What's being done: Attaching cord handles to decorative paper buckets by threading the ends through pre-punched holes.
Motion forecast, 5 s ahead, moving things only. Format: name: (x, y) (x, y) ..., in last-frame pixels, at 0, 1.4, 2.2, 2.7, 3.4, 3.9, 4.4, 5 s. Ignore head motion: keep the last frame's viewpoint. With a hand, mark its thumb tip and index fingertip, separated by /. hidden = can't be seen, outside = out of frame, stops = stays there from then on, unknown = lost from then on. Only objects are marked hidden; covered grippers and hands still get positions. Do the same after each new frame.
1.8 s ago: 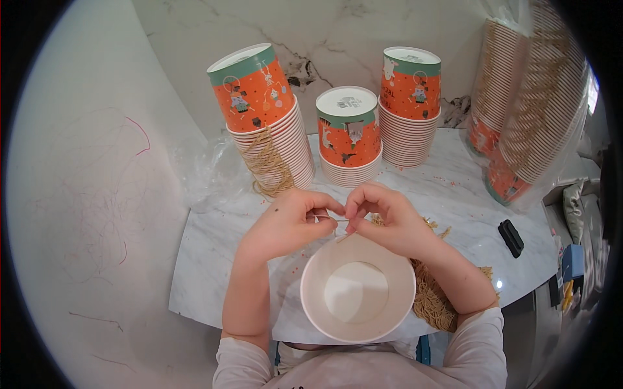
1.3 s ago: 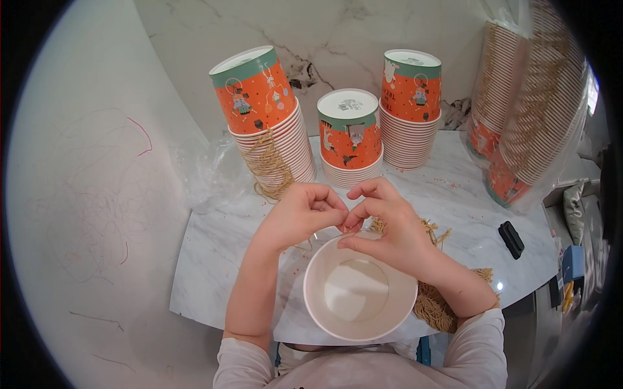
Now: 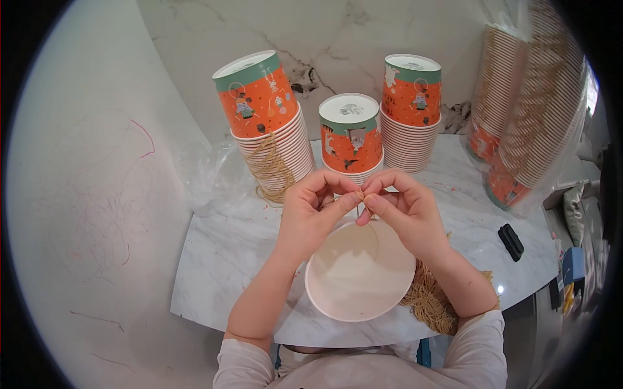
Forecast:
tan cord handle: (359, 201) (363, 205) (351, 217) (359, 230) (359, 229) (316, 204) (349, 231) (360, 217)
left hand: (355, 195)/(352, 187) (357, 207)/(355, 204) (335, 216)/(330, 215) (350, 217)/(345, 218) (346, 219)/(348, 199) (295, 179)/(287, 172) (320, 180)/(313, 171) (351, 237)/(346, 225)
right hand: (371, 199)/(369, 193) (369, 207)/(365, 200) (367, 220)/(367, 217) (363, 229)/(363, 223) (365, 231)/(370, 228) (365, 251)/(367, 249) (362, 253)/(369, 250) (367, 201)/(364, 191)

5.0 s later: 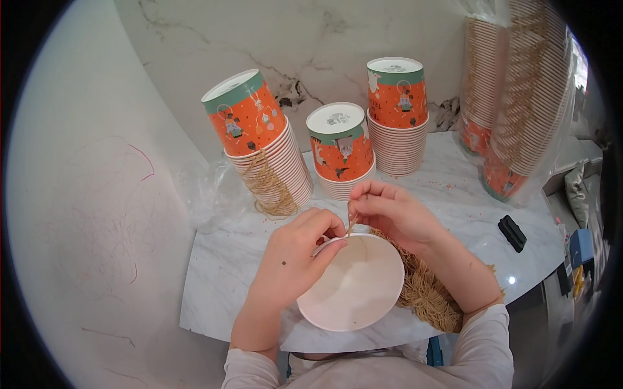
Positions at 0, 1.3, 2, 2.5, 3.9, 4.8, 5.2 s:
orange paper bucket: (351, 281) (317, 242) (317, 235) (317, 235) (344, 249) (335, 249) (329, 247)
tan cord handle: (350, 224) (363, 202) (356, 232) (355, 231) (352, 231) (348, 221) (348, 217)
left hand: (343, 244)/(337, 233) (291, 215)/(289, 208) (340, 239)/(341, 236) (337, 260)/(335, 250) (332, 255)/(337, 222) (339, 225)/(345, 218) (334, 224)/(331, 218)
right hand: (356, 207)/(353, 198) (392, 204)/(388, 197) (361, 239)/(356, 226) (365, 233)/(364, 226) (364, 235)/(361, 226) (361, 225)/(359, 217) (362, 226)/(360, 216)

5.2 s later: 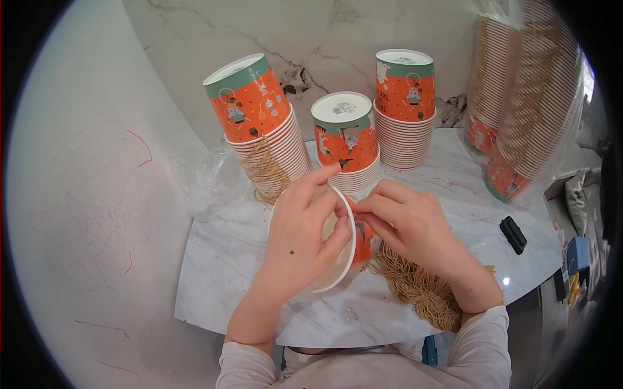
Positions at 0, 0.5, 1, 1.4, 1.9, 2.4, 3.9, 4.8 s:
orange paper bucket: (333, 241) (353, 277) (363, 289) (370, 290) (366, 289) stops
tan cord handle: (353, 211) (352, 218) (354, 230) (355, 233) (346, 219) (340, 225) (344, 228) (325, 269)
left hand: (339, 217)/(336, 211) (343, 228)/(337, 221) (347, 229)/(342, 221) (352, 237)/(345, 226) (340, 238)/(341, 215) (326, 223)/(326, 213) (336, 235)/(334, 226) (355, 237)/(357, 221)
right hand: (368, 221)/(366, 210) (368, 219)/(360, 216) (362, 235)/(362, 227) (369, 239)/(368, 232) (366, 237)/(363, 227) (362, 216)/(361, 214) (365, 216)/(356, 211) (369, 219)/(368, 208)

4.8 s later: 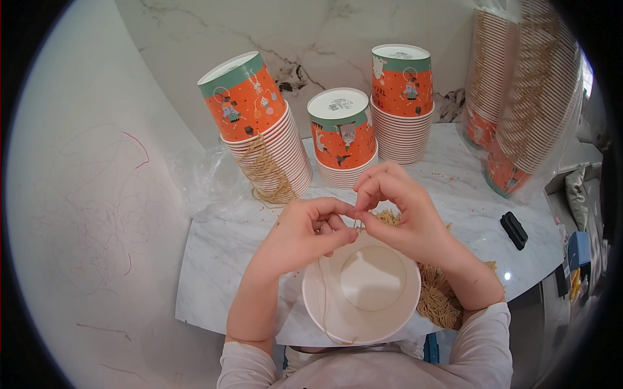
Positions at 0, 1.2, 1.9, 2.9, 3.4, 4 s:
orange paper bucket: (362, 286) (357, 279) (352, 247) (357, 245) (359, 244) (354, 251)
tan cord handle: (322, 267) (318, 273) (354, 203) (351, 202) (356, 204) (353, 209)
left hand: (352, 235)/(354, 219) (344, 216)/(342, 212) (349, 201)/(345, 193) (347, 202)/(342, 192) (346, 207)/(349, 205) (345, 203)/(344, 205)
right hand: (366, 217)/(364, 206) (359, 223)/(364, 215) (367, 202)/(369, 194) (362, 205)/(364, 193) (363, 202)/(362, 201) (353, 223)/(369, 207)

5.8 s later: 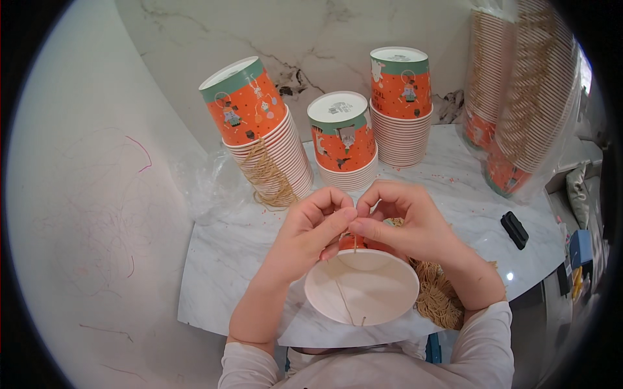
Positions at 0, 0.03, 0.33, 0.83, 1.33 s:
orange paper bucket: (361, 279) (361, 279) (359, 281) (353, 278) (349, 289)
tan cord handle: (352, 245) (353, 245) (348, 249) (330, 223) (314, 254)
left hand: (350, 209)/(347, 214) (350, 209)/(347, 212) (350, 209)/(344, 190) (305, 198)/(293, 189) (300, 196)/(295, 192)
right hand: (355, 226)/(362, 222) (356, 225)/(362, 222) (357, 228)/(363, 226) (358, 241)/(360, 234) (348, 251)/(347, 247)

